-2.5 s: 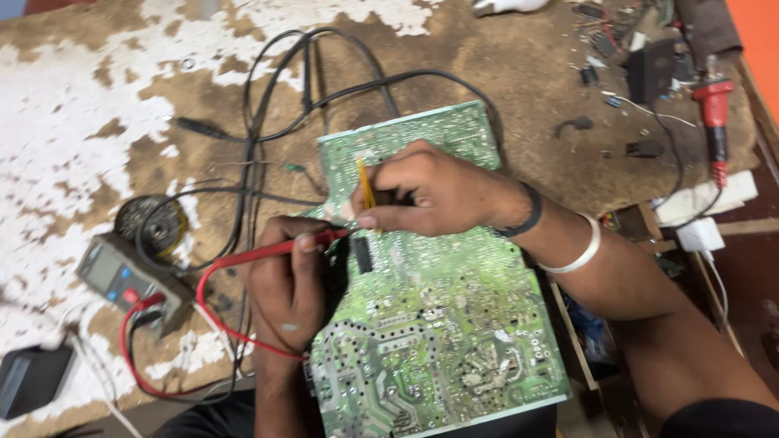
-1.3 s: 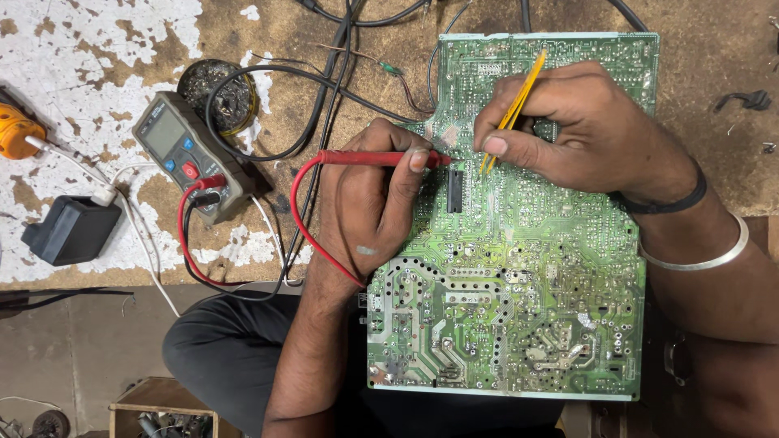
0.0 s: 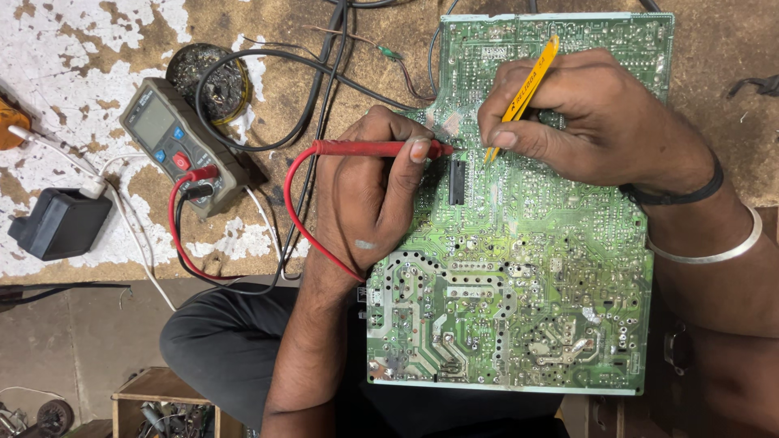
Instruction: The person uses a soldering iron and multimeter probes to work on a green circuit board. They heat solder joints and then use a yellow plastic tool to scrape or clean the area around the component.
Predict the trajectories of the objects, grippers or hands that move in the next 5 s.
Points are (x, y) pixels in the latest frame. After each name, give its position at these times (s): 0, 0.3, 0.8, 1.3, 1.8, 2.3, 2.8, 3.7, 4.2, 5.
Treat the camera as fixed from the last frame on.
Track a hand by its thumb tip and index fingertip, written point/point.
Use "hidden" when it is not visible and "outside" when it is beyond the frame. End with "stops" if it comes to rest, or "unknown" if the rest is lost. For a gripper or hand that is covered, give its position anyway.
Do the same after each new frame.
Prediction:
yellow tweezers: (522, 97) (522, 98) (522, 100) (520, 110) (488, 240) (512, 131) (508, 91) (513, 190) (602, 82) (532, 81)
right hand: (495, 143)/(492, 137) (496, 148)/(493, 137) (495, 152)/(491, 140) (494, 157)/(492, 145) (488, 222)/(471, 209) (488, 176)/(476, 157) (479, 131)/(477, 107) (487, 196)/(490, 175) (514, 122)/(516, 110) (492, 109)/(510, 103)

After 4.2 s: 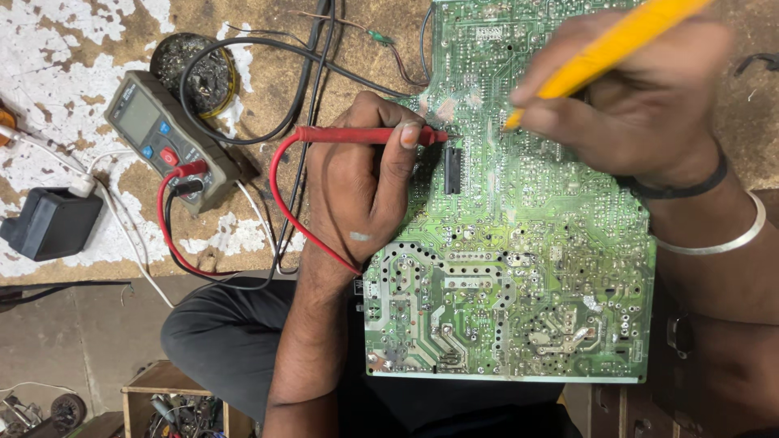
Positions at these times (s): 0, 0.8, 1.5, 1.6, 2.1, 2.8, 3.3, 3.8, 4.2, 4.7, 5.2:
yellow tweezers: (596, 58) (523, 60) (512, 78) (514, 77) (515, 84) (506, 109) (486, 183) (509, 116) (517, 105) (527, 108) (595, 25)
right hand: (504, 105)/(506, 92) (483, 92)/(501, 85) (473, 143)/(471, 116) (471, 147)/(467, 118) (469, 157)/(473, 130) (460, 166)/(459, 142) (483, 173)/(464, 173) (463, 167)/(470, 147) (450, 161)/(459, 138) (468, 160)/(482, 142) (559, 20)/(553, 32)

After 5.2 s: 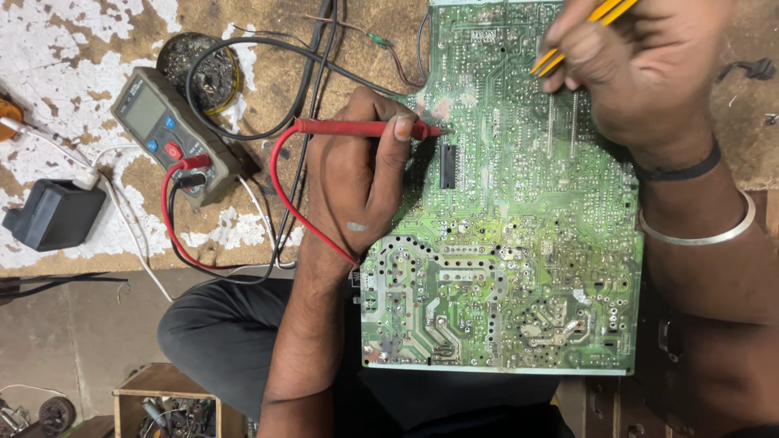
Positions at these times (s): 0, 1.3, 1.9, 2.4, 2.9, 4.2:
yellow tweezers: (587, 29) (555, 63) (557, 68) (536, 64) (527, 100) (504, 126)
right hand: (553, 24)/(548, 36) (501, 118)/(495, 102) (500, 122)/(496, 108) (502, 113)/outside (493, 123)/(521, 62) (522, 140)/(521, 118)

